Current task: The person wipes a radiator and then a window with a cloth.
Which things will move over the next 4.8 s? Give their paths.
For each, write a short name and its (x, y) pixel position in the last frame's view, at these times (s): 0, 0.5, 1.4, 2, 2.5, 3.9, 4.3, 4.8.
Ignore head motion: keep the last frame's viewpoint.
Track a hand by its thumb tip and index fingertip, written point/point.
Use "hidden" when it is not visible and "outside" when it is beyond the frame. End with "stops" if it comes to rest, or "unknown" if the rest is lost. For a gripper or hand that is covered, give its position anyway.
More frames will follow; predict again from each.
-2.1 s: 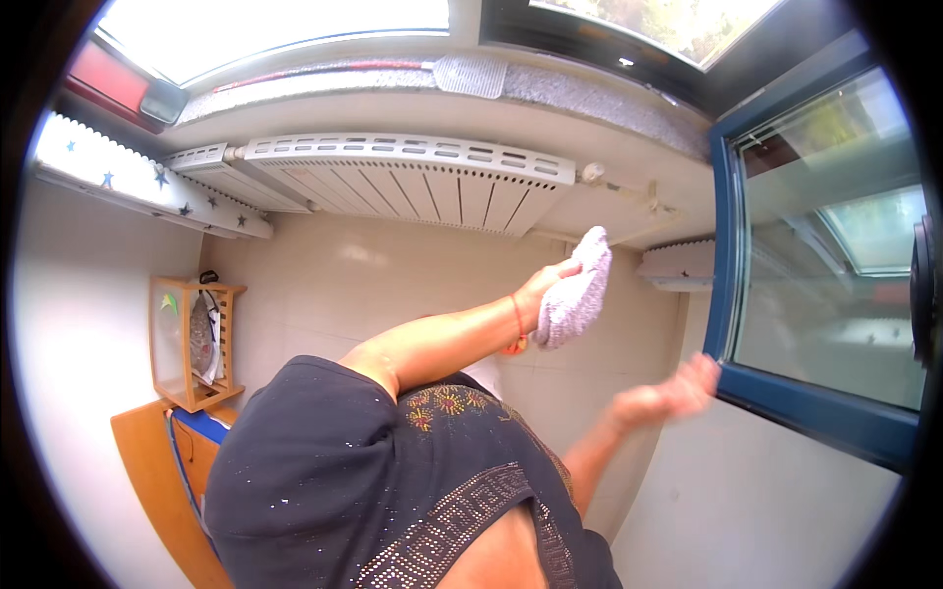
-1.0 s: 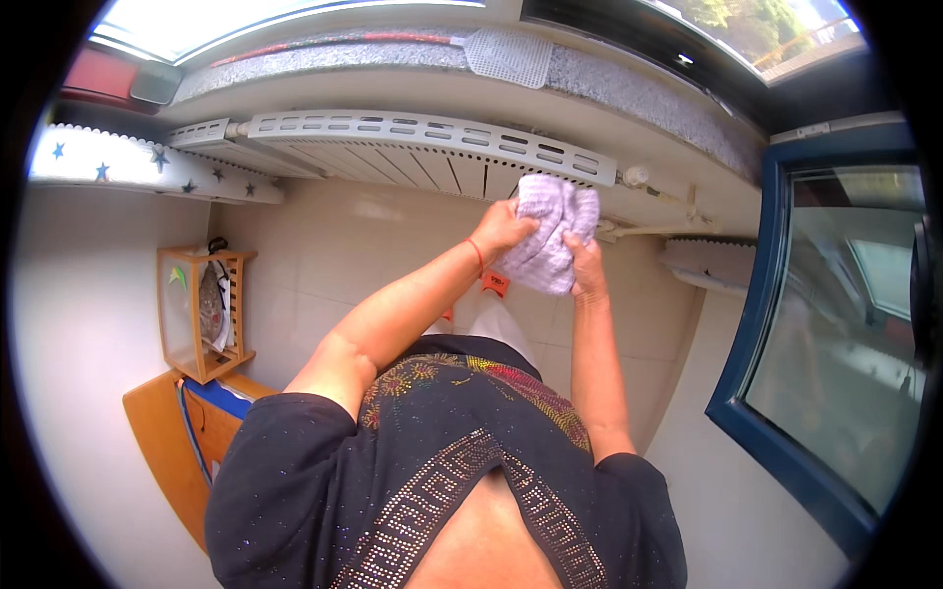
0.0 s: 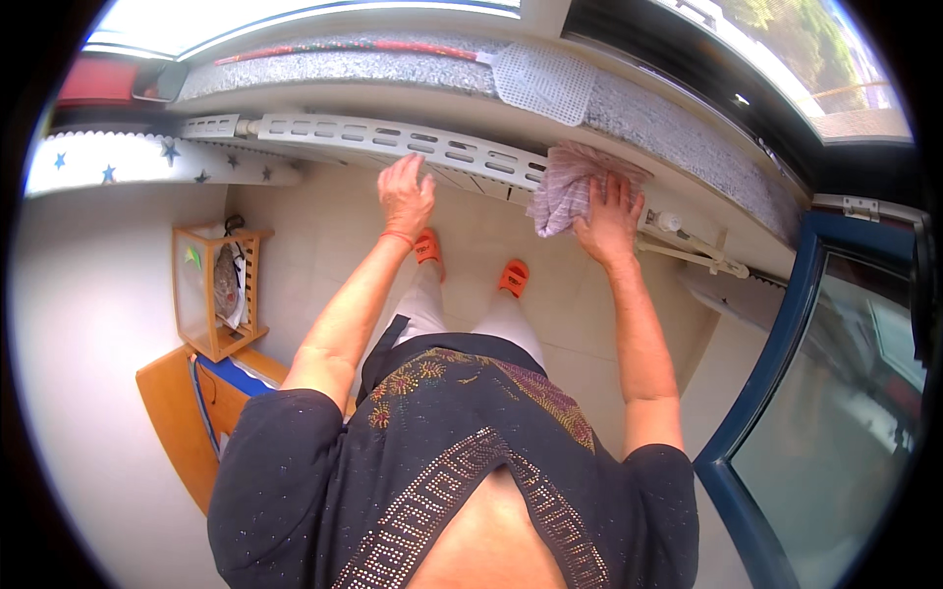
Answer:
light purple cloth: (585, 187) (592, 190) (502, 169) (580, 193) (617, 204) (552, 218) (512, 234) (485, 225)
left hand: (428, 178)/(420, 158) (362, 152)/(337, 128) (358, 161)/(336, 131) (357, 157)/(335, 128) (364, 148)/(337, 131) (531, 250)/(548, 218) (499, 265)/(514, 229) (472, 158)/(500, 177)
right hand: (576, 219)/(596, 182) (564, 187)/(602, 172) (494, 178)/(499, 156) (580, 211)/(592, 190) (613, 193)/(644, 183) (584, 262)/(564, 217) (567, 257)/(533, 225) (601, 265)/(539, 218)

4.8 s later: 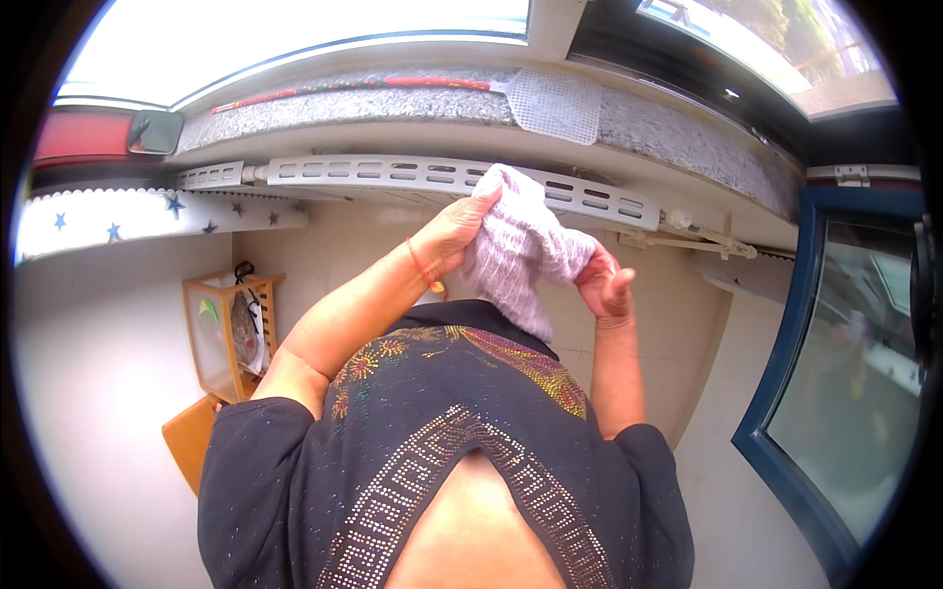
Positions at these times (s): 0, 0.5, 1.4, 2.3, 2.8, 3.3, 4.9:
light purple cloth: (520, 247) (543, 255) (413, 178) (465, 177) (465, 176) (470, 198) (642, 225)
left hand: (501, 185)/(527, 199) (485, 256)/(522, 196) (277, 216)/(269, 198) (404, 174)/(377, 174) (445, 200)/(468, 195) (461, 225)/(470, 224) (444, 208)/(433, 183)
right hand: (633, 272)/(567, 234) (620, 272)/(623, 262) (662, 149)/(658, 135) (530, 154)/(541, 149) (500, 210)/(507, 204) (532, 207)/(496, 185) (625, 241)/(651, 213)

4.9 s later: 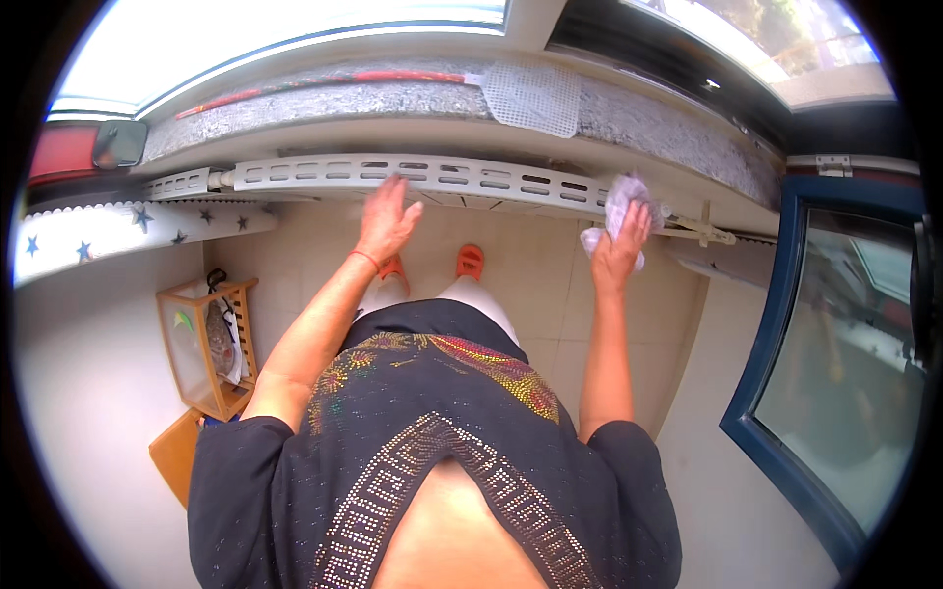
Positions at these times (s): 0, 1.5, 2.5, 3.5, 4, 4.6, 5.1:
light purple cloth: (622, 216) (573, 196) (618, 207) (436, 186) (510, 198) (623, 209) (513, 186)
left hand: (418, 206)/(405, 179) (317, 211)/(303, 171) (315, 219)/(306, 172) (300, 223)/(284, 174) (294, 223)/(280, 174) (295, 224)/(280, 174) (281, 225)/(281, 179)
right hand: (604, 233)/(631, 204) (556, 225)/(558, 189) (599, 205)/(628, 182) (411, 216)/(416, 175) (496, 230)/(497, 189) (607, 221)/(623, 191) (489, 205)/(500, 169)

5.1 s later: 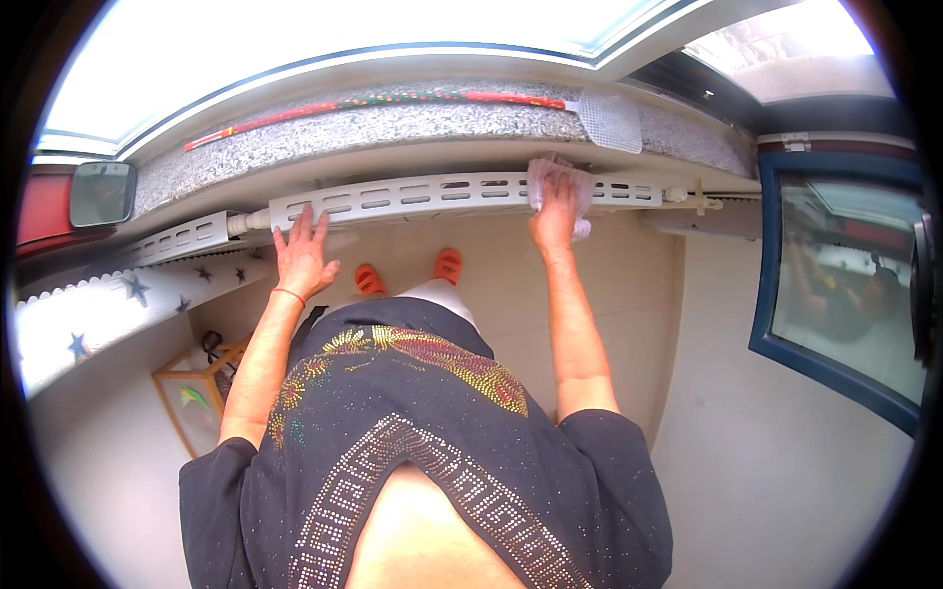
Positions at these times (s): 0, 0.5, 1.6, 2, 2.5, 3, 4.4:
light purple cloth: (561, 191) (476, 196) (590, 198) (643, 197) (645, 197) (566, 196) (592, 193)
left hand: (331, 266)/(322, 214) (313, 252)/(301, 211) (307, 273)/(292, 216) unknown
right hand: (541, 211)/(548, 178) (467, 226)/(465, 186) (581, 220)/(584, 187) (627, 211)/(634, 184) (636, 212)/(643, 183) (549, 219)/(553, 183) (591, 218)/(584, 185)

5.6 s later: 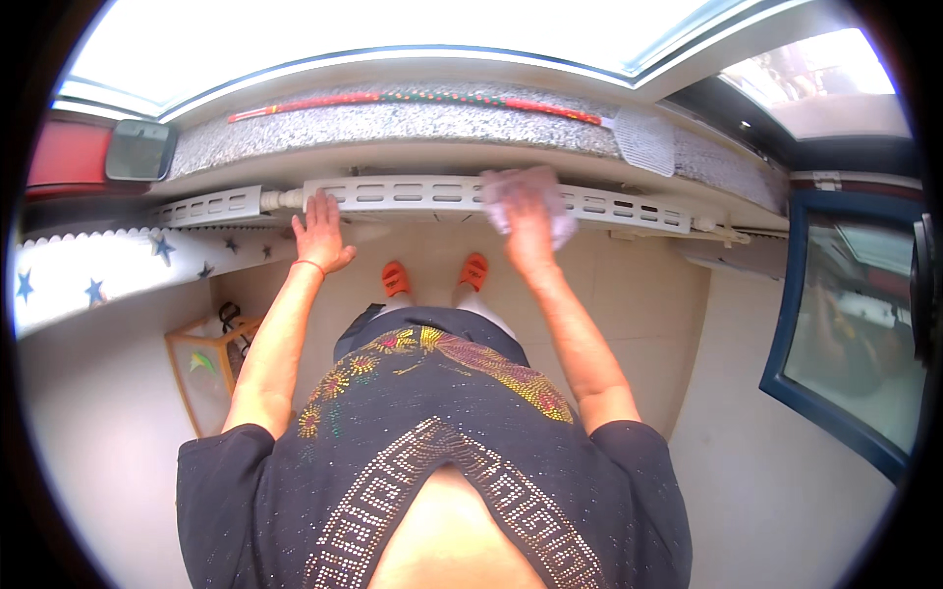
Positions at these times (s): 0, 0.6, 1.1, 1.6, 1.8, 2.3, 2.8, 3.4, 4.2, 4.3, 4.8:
light purple cloth: (528, 203) (638, 215) (667, 222) (610, 215) (539, 205) (594, 215) (675, 224) (600, 211) (427, 201) (410, 200) (560, 206)
left hand: (347, 253)/(329, 197) (341, 254)/(322, 198) (343, 261)/(326, 203) (340, 262)/(334, 202) (332, 265)/(331, 206) (327, 263)/(327, 204) (323, 265)/(323, 206) (301, 245)/(290, 198) (276, 256)/(272, 210) stops
right hand: (516, 232)/(507, 198) (627, 235)/(630, 203) (660, 222)/(659, 195) (597, 234)/(602, 201) (523, 230)/(525, 192) (581, 241)/(584, 204) (667, 229)/(676, 203) (583, 232)/(591, 197) (418, 228)/(409, 187) (405, 232)/(395, 191) (541, 222)/(547, 189)

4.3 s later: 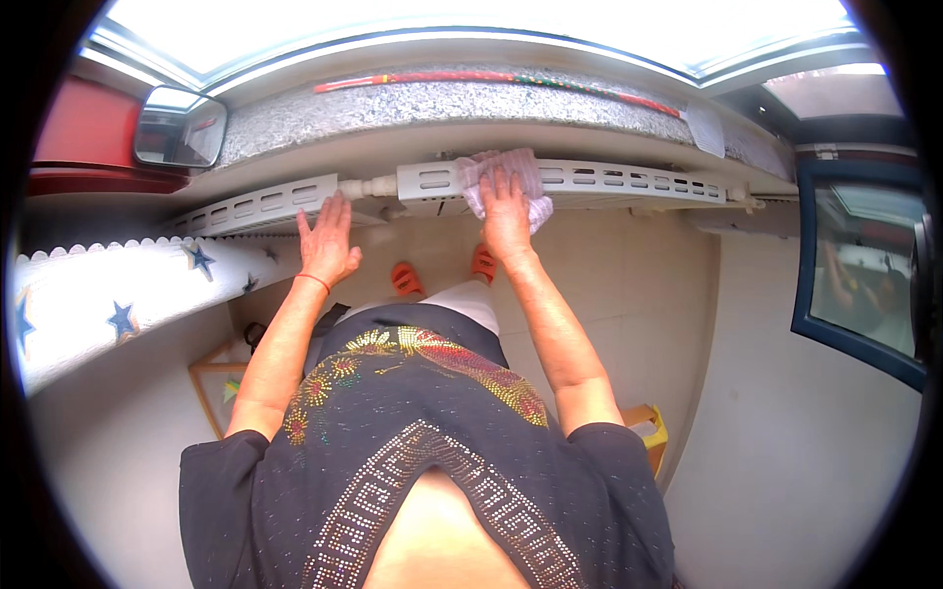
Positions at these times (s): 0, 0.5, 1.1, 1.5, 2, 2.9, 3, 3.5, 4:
light purple cloth: (502, 186) (628, 187) (479, 178) (473, 181) (473, 179) (432, 185) (407, 187) (494, 188) (400, 207)
left hand: (351, 252)/(344, 202) (357, 252)/(345, 202) (447, 218)/(447, 194) (509, 208)/(503, 174) (501, 214)/(507, 176) (458, 204)/(462, 174) (434, 207)/(436, 177) (521, 209)/(528, 183) (387, 210)/(375, 189)
right hand: (498, 217)/(487, 177) (613, 203)/(615, 172) (448, 205)/(464, 161) (546, 206)/(553, 181) (537, 205)/(541, 182) (574, 151)/(570, 144) stops

